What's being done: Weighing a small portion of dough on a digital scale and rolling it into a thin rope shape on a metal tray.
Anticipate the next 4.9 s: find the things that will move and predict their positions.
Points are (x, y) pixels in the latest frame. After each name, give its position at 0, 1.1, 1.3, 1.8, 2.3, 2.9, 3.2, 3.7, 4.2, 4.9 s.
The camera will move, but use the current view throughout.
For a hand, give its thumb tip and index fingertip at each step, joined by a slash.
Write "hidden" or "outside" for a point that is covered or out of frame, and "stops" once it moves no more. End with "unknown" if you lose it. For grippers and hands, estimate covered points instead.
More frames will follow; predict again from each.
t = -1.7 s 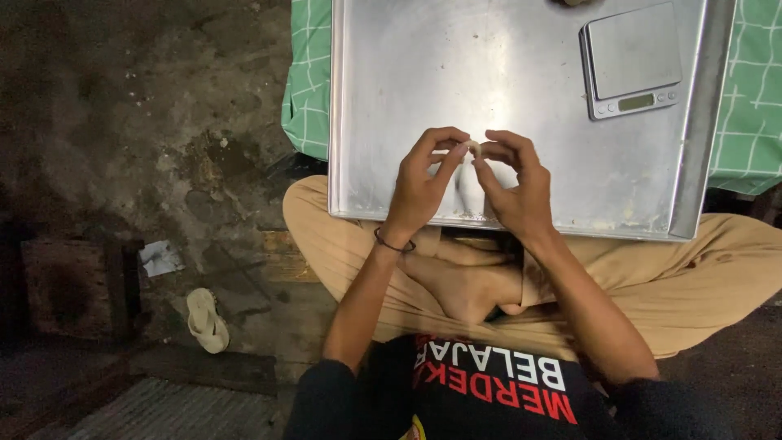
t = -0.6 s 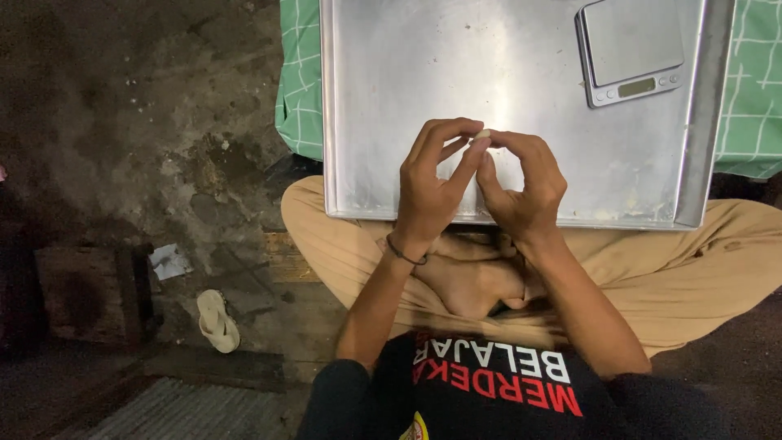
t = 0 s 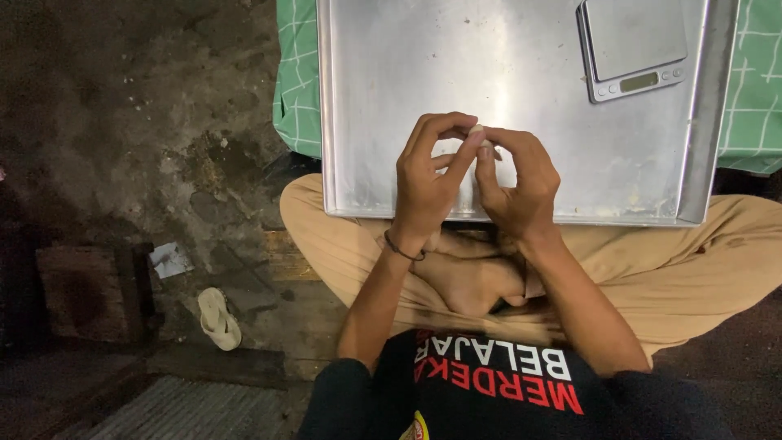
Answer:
thin twisted dough rope: (478, 132) (482, 150) (483, 146) (475, 139) (469, 140) (468, 139) (469, 136) (464, 133) (470, 136) (475, 139)
left hand: (478, 135)/(473, 121) (471, 134)/(464, 119) (470, 134)/(465, 121) (462, 129)/(455, 115) (458, 124)/(448, 112) (457, 123)/(449, 110) (455, 120)/(447, 109) (451, 119)/(442, 108) (455, 122)/(453, 109) (455, 118)/(458, 110)
right hand: (485, 144)/(486, 132) (501, 155)/(484, 147) (500, 139)/(495, 133) (485, 139)/(495, 132) (470, 152)/(486, 133) (480, 149)/(482, 142) (483, 146)/(485, 141) (469, 151)/(475, 142) (481, 152)/(478, 145) (499, 147)/(489, 144)

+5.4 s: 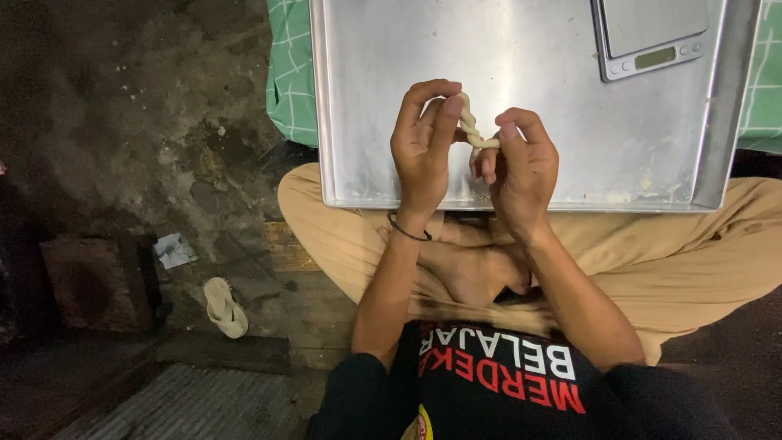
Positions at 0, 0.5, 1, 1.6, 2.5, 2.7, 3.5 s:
thin twisted dough rope: (473, 132) (468, 121) (469, 123) (468, 125) (460, 117) stops
left hand: (456, 102)/(458, 93) (445, 96)/(446, 89) (445, 101)/(442, 91) (443, 108)/(439, 94) (434, 104)/(430, 92) stops
right hand: (506, 123)/(497, 129) (494, 132)/(496, 127) (466, 147)/(491, 124) (491, 131)/(500, 118) (482, 133)/(476, 128) (485, 132)/(474, 128) (482, 144)/(490, 126)

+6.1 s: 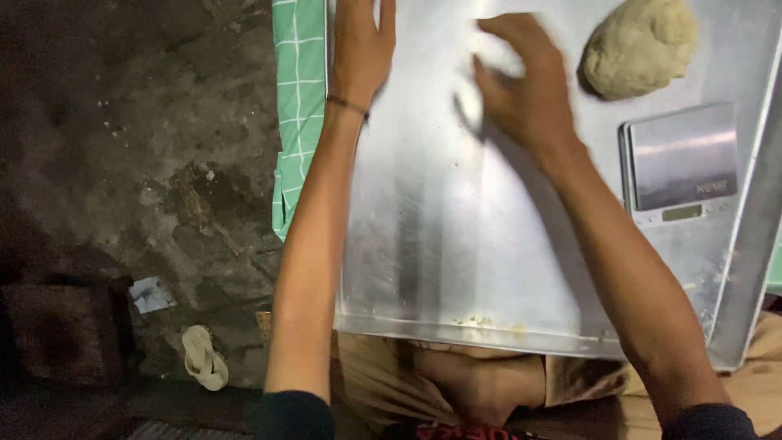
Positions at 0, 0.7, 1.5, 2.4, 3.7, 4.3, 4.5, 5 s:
thin twisted dough rope: hidden (382, 15) hidden hidden hidden (396, 58) (397, 46) (415, 73)
large dough ball: (639, 46) (624, 78) (522, 263) (522, 262) (507, 246) stops
silver digital scale: (681, 165) (681, 165) (681, 165) (666, 173) (655, 262) (657, 268) (655, 271) (675, 284)
left hand: (396, 5)/outside (530, 234)/(498, 180) (542, 279)/(542, 227) (537, 272)/(537, 226) (411, 11)/outside (393, 28)/(394, 29) (394, 43)/(394, 44) (488, 191)/(487, 165)
right hand: (483, 56)/(485, 19) (613, 99)/(647, 45) (539, 279)/(552, 258) (616, 213)/(726, 170) (600, 284)/(701, 254) (601, 286)/(703, 255) (599, 289)/(699, 258) (581, 296)/(599, 268)

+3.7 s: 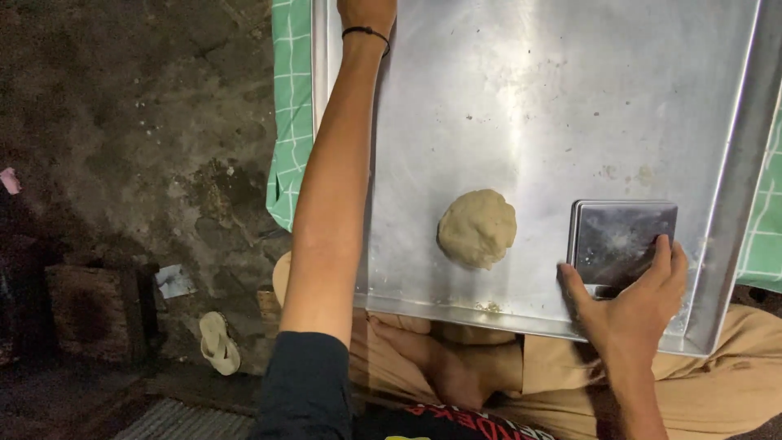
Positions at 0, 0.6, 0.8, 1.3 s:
silver digital scale: (623, 248) (623, 252) (619, 255) (631, 264)
left hand: (391, 11)/(390, 0) (376, 27)/(378, 28) (380, 41)/(379, 42) (456, 174)/(457, 150)
right hand: (568, 268)/(667, 239) (569, 270)/(668, 240) (567, 272)/(664, 243) (545, 277)/(559, 248)

